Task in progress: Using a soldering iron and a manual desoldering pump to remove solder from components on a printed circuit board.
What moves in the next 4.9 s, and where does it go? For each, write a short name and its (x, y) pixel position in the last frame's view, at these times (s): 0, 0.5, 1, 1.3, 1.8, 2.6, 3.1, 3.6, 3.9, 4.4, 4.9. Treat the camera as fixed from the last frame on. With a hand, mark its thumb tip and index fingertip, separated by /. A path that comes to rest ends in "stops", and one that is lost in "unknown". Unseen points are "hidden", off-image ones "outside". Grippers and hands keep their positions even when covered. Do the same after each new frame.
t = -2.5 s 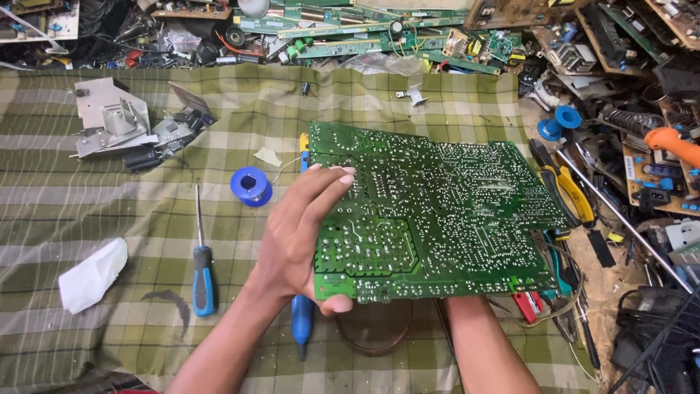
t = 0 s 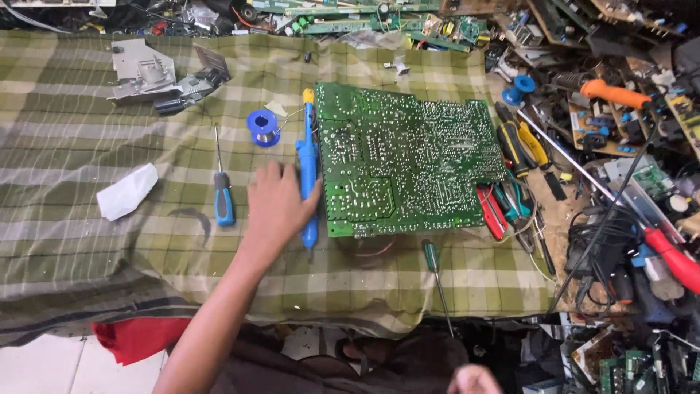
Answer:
blue desoldering pump: (308, 173) (270, 168) (315, 284) (352, 360) (335, 390) (352, 46) (351, 57) (339, 31) (352, 21) (352, 39) (350, 42)
orange-handled soldering iron: (591, 89) (591, 89) (591, 89) (591, 89) (591, 89) (591, 89) (612, 84) (509, 174) (471, 187) (475, 191) (475, 192)
green-handled screwdriver: (435, 274) (476, 255) (552, 205) (552, 205) (552, 205) (552, 205) (552, 205) (552, 205) (552, 205) (552, 205) hidden
left hand: (321, 179)/(294, 178) (280, 188)/(268, 195) (305, 308)/(285, 302) (334, 348)/(334, 348) (355, 379)/(349, 392) (335, 31)/(372, 70) (344, 60)/(378, 79) (318, 22)/(359, 48) (337, 11)/(367, 32) (331, 24)/(359, 39) (326, 25)/(357, 40)
right hand: (461, 388)/(461, 389) (506, 308)/(493, 317) (534, 261)/(531, 226) (446, 392)/(429, 373) outside (621, 135)/(627, 124) (643, 71)/(630, 75) (512, 179)/(529, 180) (482, 186)/(491, 187) stops

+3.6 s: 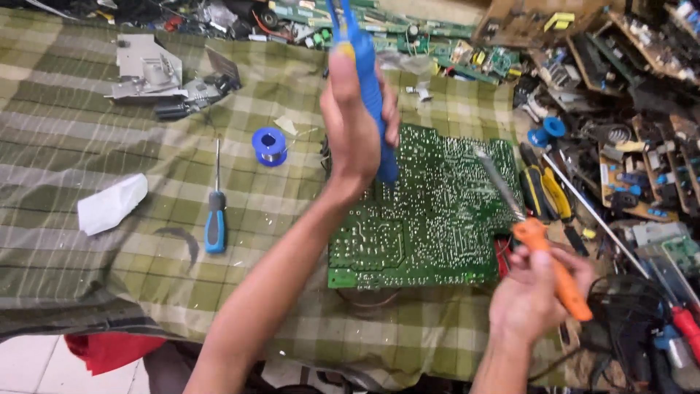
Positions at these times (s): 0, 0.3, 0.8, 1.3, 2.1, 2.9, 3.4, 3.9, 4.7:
blue desoldering pump: (362, 68) (377, 54) (371, 71) (366, 75) (366, 78) (367, 83) (373, 83) (379, 82) (339, 69)
orange-handled soldering iron: (530, 233) (485, 238) (481, 236) (478, 236) (474, 237) (477, 234) (475, 233) (475, 236) (493, 228)
left hand: (338, 66)/(384, 93) (363, 50)/(394, 70) (354, 61)/(383, 76) (347, 62)/(381, 77) (352, 66)/(378, 81) (342, 57)/(379, 71) (355, 55)/(385, 74) (369, 57)/(389, 77) (351, 28)/(350, 51)
right hand: (538, 249)/(557, 253) (502, 250)/(512, 253) (504, 255)/(513, 255) (502, 254)/(511, 256) (495, 255)/(509, 267) (496, 252)/(512, 261) (495, 252)/(509, 261) (496, 253)/(510, 264) (516, 251)/(530, 253)

